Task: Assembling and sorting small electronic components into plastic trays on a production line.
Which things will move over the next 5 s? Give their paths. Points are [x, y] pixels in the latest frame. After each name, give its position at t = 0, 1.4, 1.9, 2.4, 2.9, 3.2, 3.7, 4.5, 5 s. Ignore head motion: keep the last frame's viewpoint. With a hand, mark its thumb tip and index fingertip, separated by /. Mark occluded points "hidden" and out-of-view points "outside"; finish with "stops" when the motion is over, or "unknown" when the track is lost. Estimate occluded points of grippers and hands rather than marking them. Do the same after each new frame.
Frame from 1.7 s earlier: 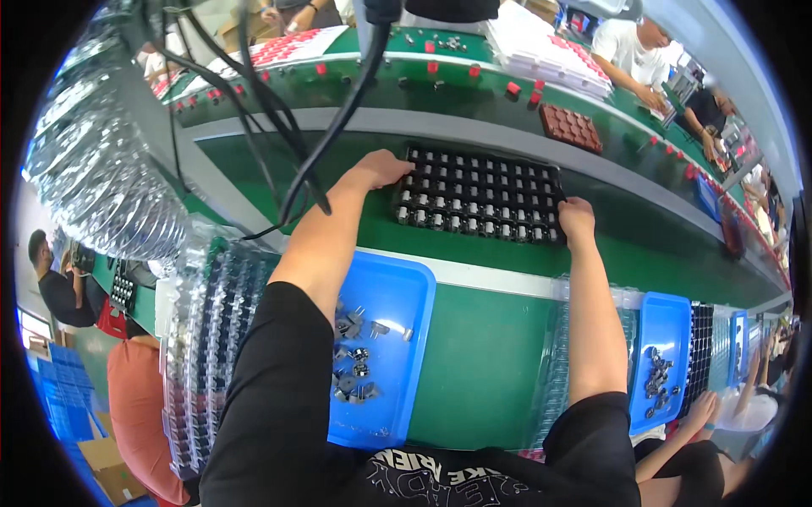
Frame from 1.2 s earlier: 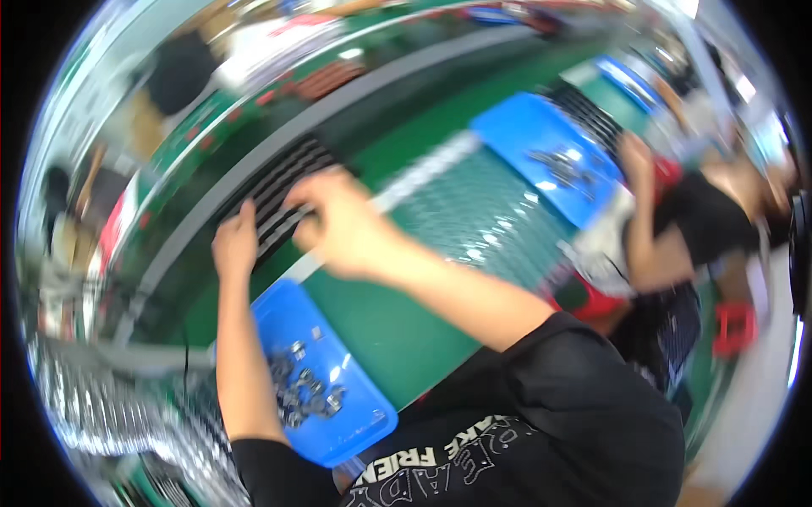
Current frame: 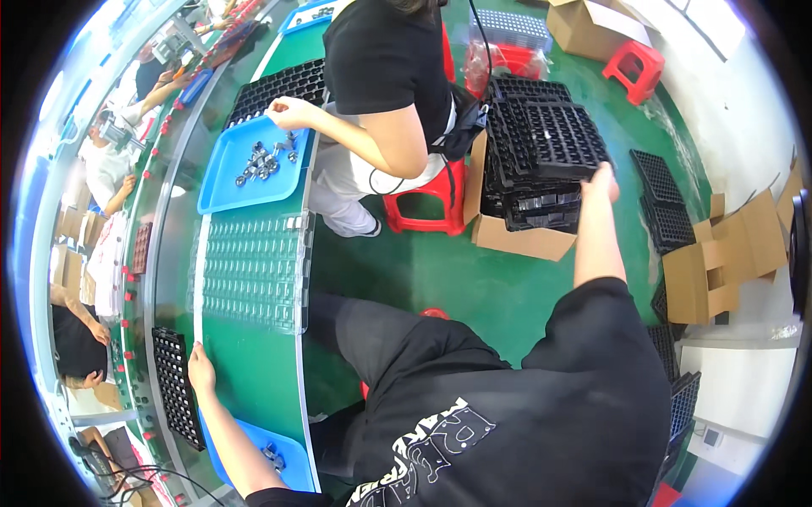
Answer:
mostly empty black compartment tray: [565, 137] [250, 381] [239, 386] stops
left hand: [195, 341]/[198, 346] outside [305, 457]/[283, 443] [286, 438]/[265, 434] [283, 447]/[269, 443] [287, 444]/[275, 443] [291, 455]/[276, 449] [263, 455]/[254, 436] [258, 456]/[255, 450]
right hand: [604, 161]/[602, 172] [307, 326]/[297, 327] [326, 327]/[325, 317] [322, 188]/[326, 181] [336, 180]/[330, 178] [334, 170]/[332, 166] [290, 249]/[284, 242] [267, 433]/[251, 427] [265, 448]/[244, 438]

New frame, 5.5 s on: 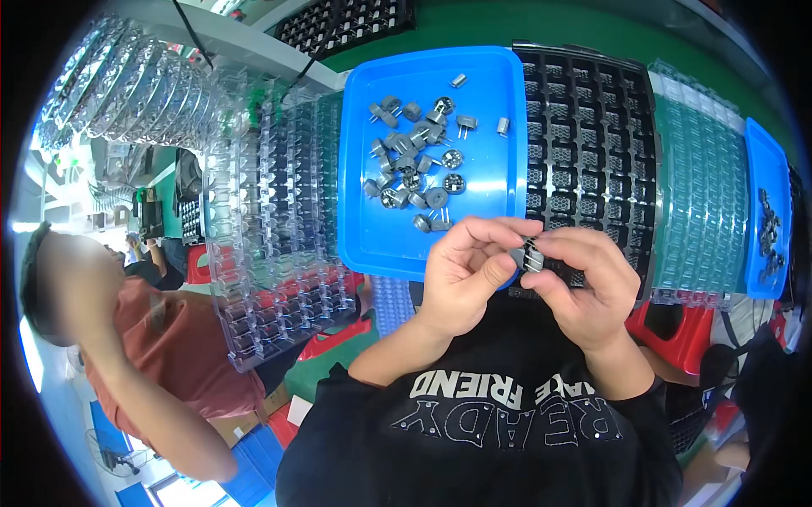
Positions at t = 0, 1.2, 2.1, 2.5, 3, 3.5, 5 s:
round grey two-pin plug: [524, 255] [634, 78] stops
small silver cylinder: [535, 260] [630, 79] stops
round grey two-pin plug: hidden hidden hidden [449, 137] [545, 216] [560, 250] hidden
small silver cylinder: hidden hidden [597, 223] [617, 233] [605, 254] [548, 278] hidden
left hand: [508, 264]/[513, 243] [476, 85]/[464, 78] [477, 138]/[478, 105] [482, 142]/[488, 125] [535, 234]/[550, 186] [524, 227]/[572, 247] [461, 123]/[449, 101]
right hand: [520, 277]/[543, 242] [644, 84]/[642, 71] [612, 225]/[591, 201] [629, 228]/[605, 208] [591, 276]/[610, 227] [545, 289]/[565, 249] [651, 108]/[650, 101]

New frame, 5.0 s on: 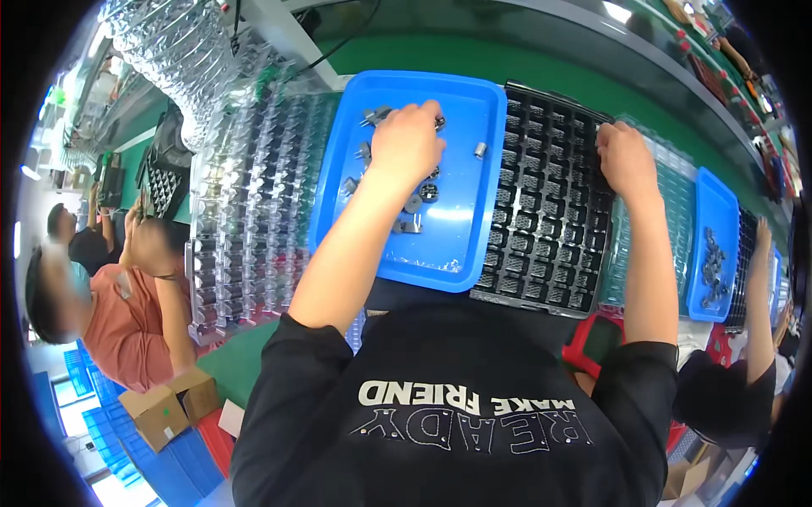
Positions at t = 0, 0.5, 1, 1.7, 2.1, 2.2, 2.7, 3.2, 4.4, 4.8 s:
round grey two-pin plug: hidden hidden [403, 168] [477, 234] [481, 240] [483, 240] [491, 234] hidden [609, 166] [609, 166]
small silver cylinder: [481, 150] hidden hidden [490, 242] [491, 244] [493, 243] [502, 236] hidden [605, 164] [605, 164]
left hand: [436, 143]/[429, 122] [442, 121]/[439, 103] [398, 168]/[416, 138] [480, 259]/[489, 202] [481, 274]/[501, 204] [485, 277]/[502, 205] [504, 263]/[508, 205] [427, 144]/[417, 120] [388, 197]/[395, 172] [417, 200]/[424, 175]
right hand: [606, 150]/[606, 144] [483, 145]/[482, 141] [491, 149]/[481, 138] [481, 263]/[493, 225] [478, 266]/[496, 226] [480, 268]/[496, 228] [510, 254]/[521, 240] [598, 165]/[605, 161] [634, 295]/[644, 294] [665, 315]/[676, 316]

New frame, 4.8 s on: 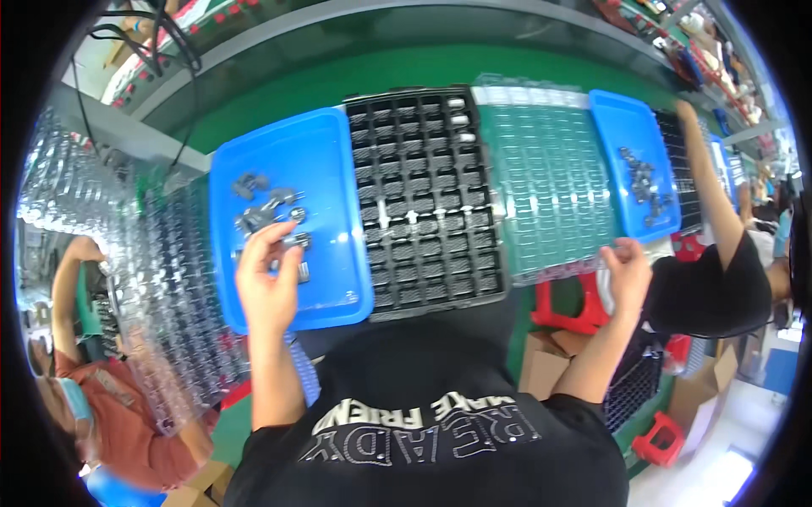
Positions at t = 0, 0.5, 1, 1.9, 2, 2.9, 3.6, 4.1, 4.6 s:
clear plastic blister tray: [546, 180] [546, 180] [546, 180] [546, 180] [546, 180] [546, 180] [563, 187] [512, 231] [274, 477]
round grey two-pin plug: [274, 260] [280, 235] [351, 255] [366, 274] [364, 278] [457, 156] [457, 156] hidden hidden
small silver cylinder: hidden hidden [491, 243] [375, 268] [373, 272] [451, 156] [451, 156] hidden hidden
left hand: [290, 253]/[286, 228] [277, 239]/[277, 219] [347, 260]/[359, 221] [379, 292]/[367, 256] [380, 288]/[363, 265] unknown
right hand: [603, 251]/[616, 246] [601, 256]/[600, 250] [504, 252]/[504, 227] [388, 283]/[394, 257] [391, 279]/[391, 270] [510, 227]/[510, 192] [601, 282]/[601, 264] [628, 309]/[653, 306] outside

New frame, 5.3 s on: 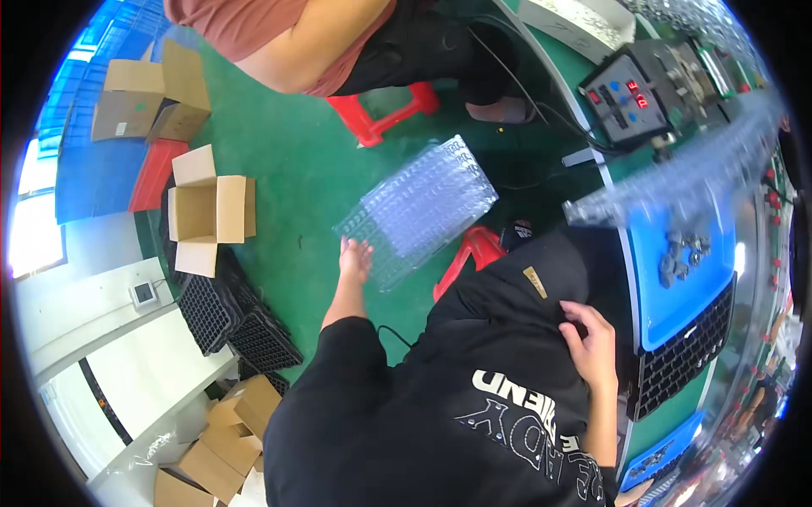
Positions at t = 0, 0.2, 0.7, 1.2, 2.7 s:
clear plastic blister tray: [409, 218] [430, 202] [430, 195] stops
left hand: [351, 239]/[343, 237] [371, 220]/[360, 217] [374, 222]/[363, 218] [373, 219]/[360, 216] [458, 210]/[456, 219]
right hand: [567, 327]/[567, 305] [569, 334]/[571, 313] [567, 328]/[571, 306] [564, 323]/[568, 302] [568, 341]/[575, 325]

